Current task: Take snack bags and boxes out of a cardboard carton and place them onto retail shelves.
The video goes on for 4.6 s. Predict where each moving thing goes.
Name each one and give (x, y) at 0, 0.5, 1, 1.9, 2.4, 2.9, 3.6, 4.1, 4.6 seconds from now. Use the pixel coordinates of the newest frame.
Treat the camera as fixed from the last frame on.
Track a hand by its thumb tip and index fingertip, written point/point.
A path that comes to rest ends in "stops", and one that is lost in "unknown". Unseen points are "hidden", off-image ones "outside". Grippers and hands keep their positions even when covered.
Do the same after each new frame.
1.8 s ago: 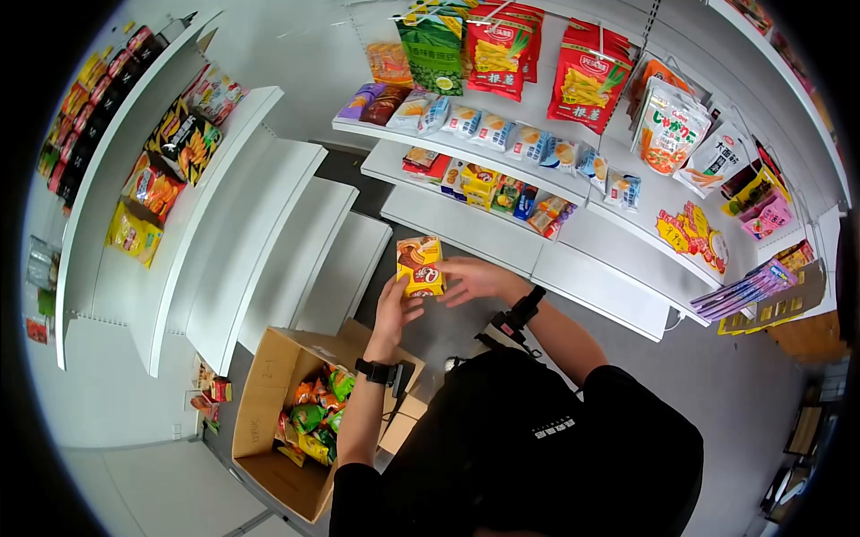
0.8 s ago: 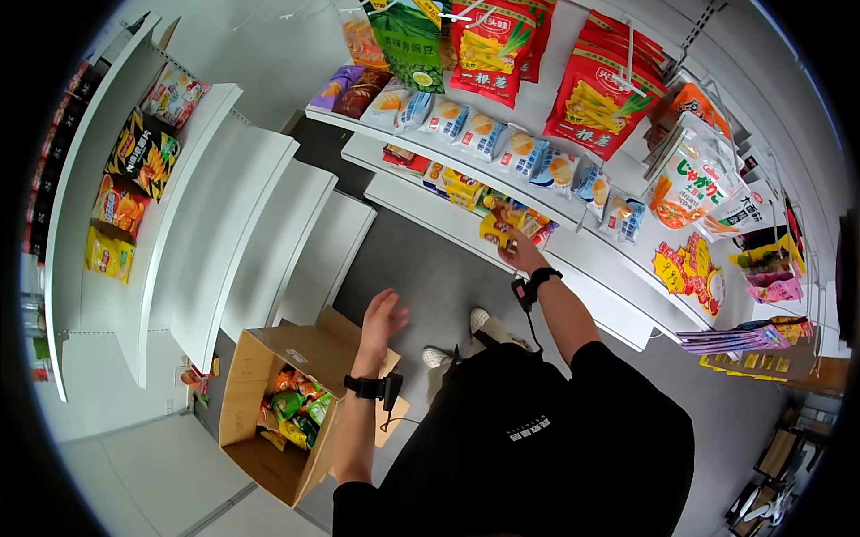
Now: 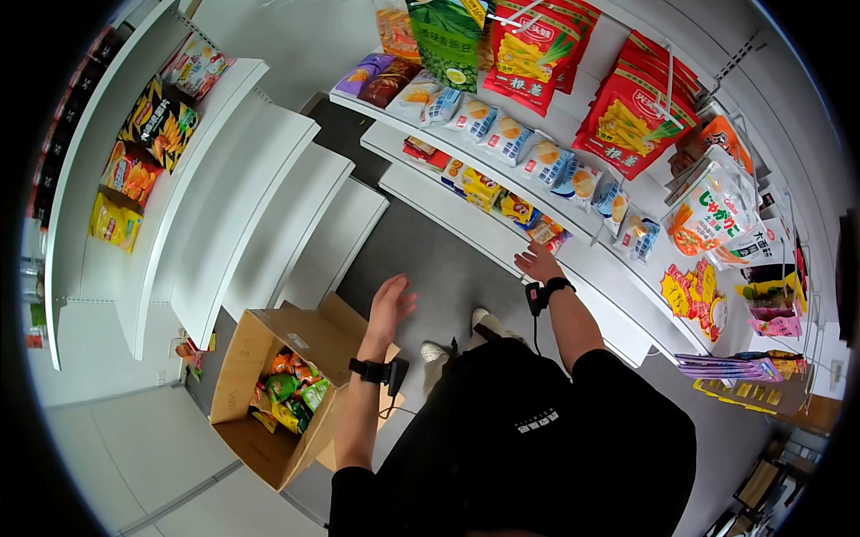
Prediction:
left hand: (400, 281)/(406, 277) (381, 303)/(389, 298) (342, 352)/(350, 346) (291, 429)/(298, 420) (283, 439)/(294, 433) (279, 432)/(294, 432) (255, 409)/(261, 406) stops
right hand: (533, 242)/(528, 245) (522, 244)/(514, 249) (477, 241)/(474, 247) (297, 311)/(302, 314) (242, 312)/(251, 312) (233, 326)/(247, 320) stops

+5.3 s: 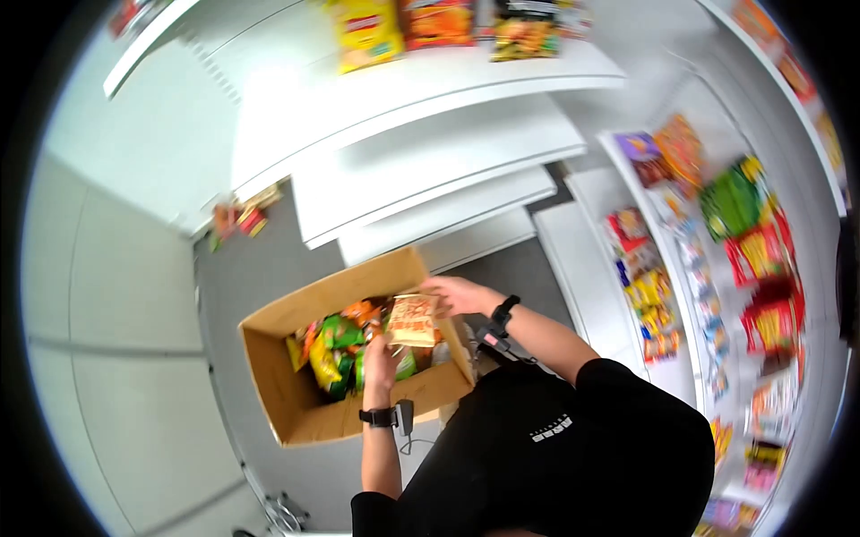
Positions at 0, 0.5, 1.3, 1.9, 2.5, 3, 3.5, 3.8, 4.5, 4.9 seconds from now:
beige and orange snack packet: (413, 320) (468, 328) (586, 347) (631, 378) (703, 414) (719, 419) stops
left hand: (387, 336)/(389, 341) (442, 348)/(440, 354) (567, 364)/(569, 365) (610, 397)/(609, 400) (632, 419)/(629, 420) (629, 421)/(627, 422) (616, 419)/(615, 420) (606, 411)/(606, 412) (532, 382)/(536, 384) (449, 375)/(457, 377)
right hand: (429, 281)/(422, 289) (502, 323)/(492, 331) (599, 369)/(591, 363) (640, 398)/(634, 388) (697, 432)/(699, 426) (710, 431)/(714, 428) (712, 428)/(714, 424) (704, 436)/(703, 435) (663, 388)/(658, 386) (608, 317)/(604, 318)

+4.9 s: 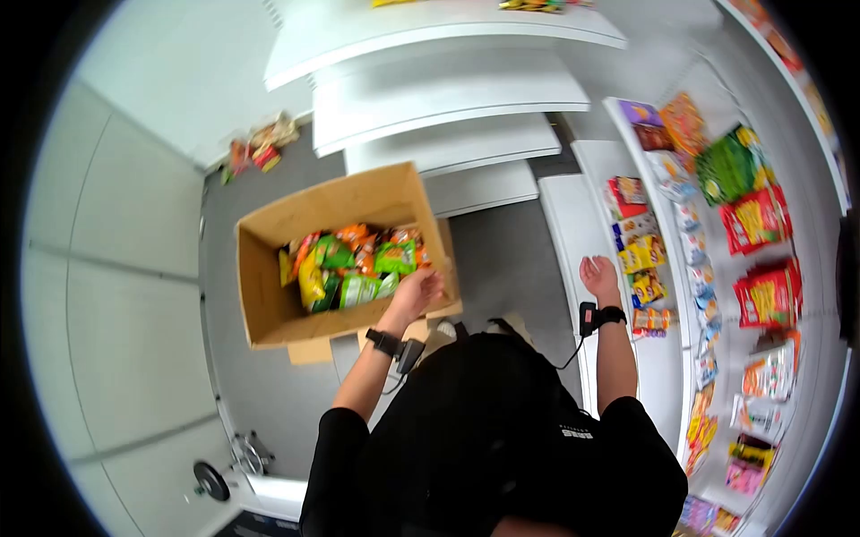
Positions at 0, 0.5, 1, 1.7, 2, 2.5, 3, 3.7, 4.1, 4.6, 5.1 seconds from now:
yellow Lay's chip bag: (312, 281) (312, 281) (312, 281) (312, 281) (312, 281) (309, 278) (306, 273) (320, 231) (344, 202) (427, 154) (514, 102)
left hand: (429, 270)/(438, 274) (389, 267)/(399, 266) (346, 271)/(352, 271) (350, 295)/(360, 301) (327, 296)/(338, 301) (321, 294)/(328, 295) (318, 281)/(319, 280) (327, 253)/(331, 251) (341, 227)/(348, 227) (425, 176)/(431, 178) (519, 124)/(519, 126)
right hand: (597, 256)/(593, 257) (488, 179)/(482, 183) (420, 156)/(418, 165) (400, 157)/(406, 166) (395, 161)/(409, 170) (390, 161)/(404, 170) (390, 161)/(405, 169) (377, 184)/(390, 168) (387, 203)/(378, 171) (454, 178)/(453, 130) (521, 127)/(530, 100)

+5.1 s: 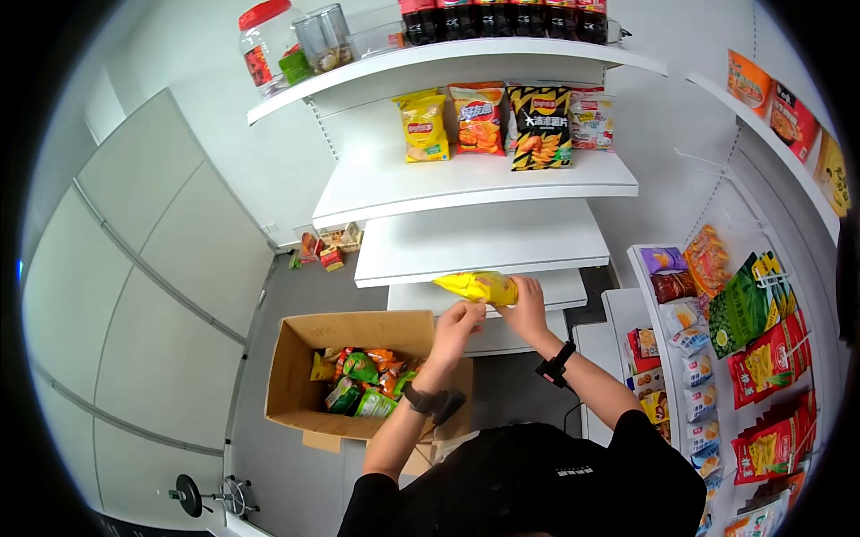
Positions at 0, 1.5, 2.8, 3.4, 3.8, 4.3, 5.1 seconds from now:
yellow Lay's chip bag: (480, 287) (419, 129) (426, 142) stops
left hand: (479, 309)/(483, 309) (424, 165)/(415, 160) (412, 200)/(398, 189) (526, 249)/(524, 246) (522, 254)/(524, 254) (482, 266)/(486, 267) (409, 318)/(411, 327)
right hand: (499, 303)/(508, 278) (431, 150)/(438, 140) (537, 170)/(508, 175) (548, 221)/(511, 227) (540, 231)/(510, 235) (498, 243)/(470, 249) (423, 300)/(413, 300)

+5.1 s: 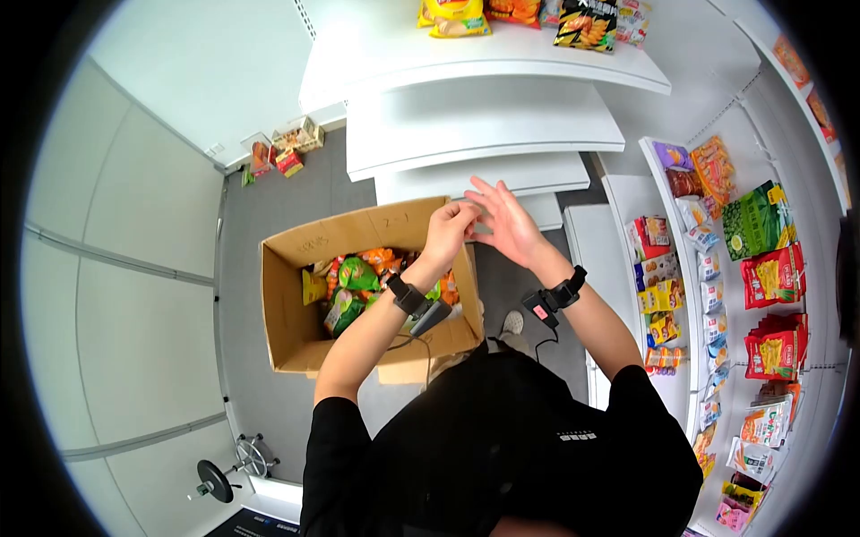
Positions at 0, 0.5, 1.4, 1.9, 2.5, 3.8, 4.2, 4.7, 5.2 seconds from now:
green Lay's chip bag: (357, 274) (357, 274) (357, 274) (357, 274) (357, 274) (352, 272) (353, 269) (368, 279) (372, 298)
left hand: (475, 207)/(478, 218) (472, 273)/(469, 279) (457, 284)/(452, 294) (406, 295)/(409, 299) (357, 296)/(364, 297) (342, 280)/(345, 282) (340, 288)/(343, 290) (335, 303)/(336, 310) (324, 313)/(326, 319)
right hand: (507, 183)/(473, 183) (532, 210)/(502, 212) (525, 223)/(497, 231) (461, 220)/(455, 232) (410, 197)/(424, 199) (411, 203)/(425, 204) (411, 207)/(426, 202) (396, 280)/(380, 237) (398, 320)/(370, 282)

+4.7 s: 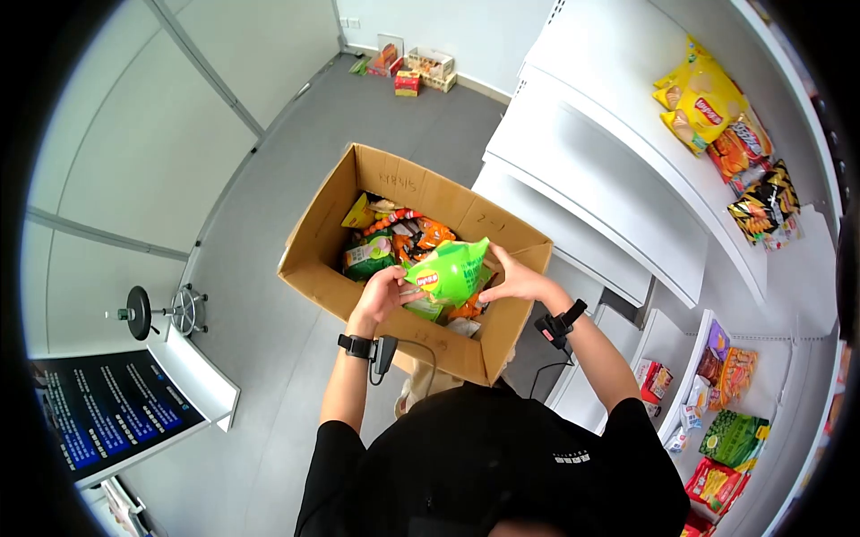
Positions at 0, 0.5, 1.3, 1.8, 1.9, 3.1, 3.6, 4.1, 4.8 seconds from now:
green Lay's chip bag: (449, 271) (453, 302) (627, 364) (662, 409) (664, 401) (733, 235) (759, 175) (741, 164) (745, 167)
left hand: (403, 270)/(399, 278) (400, 285)/(400, 293) (596, 376)/(598, 372) (656, 441)/(658, 421) (655, 439)/(655, 417) (706, 256)/(709, 222) (700, 229)/(694, 191) (687, 221)/(680, 186) (683, 225)/(676, 196)
right hand: (483, 300)/(489, 243) (467, 343)/(465, 288) (655, 402)/(655, 365) (692, 420)/(691, 386) (694, 413)/(690, 384) (773, 252)/(766, 245) (785, 184)/(780, 186) (769, 170)/(763, 166) (781, 201)/(773, 195)

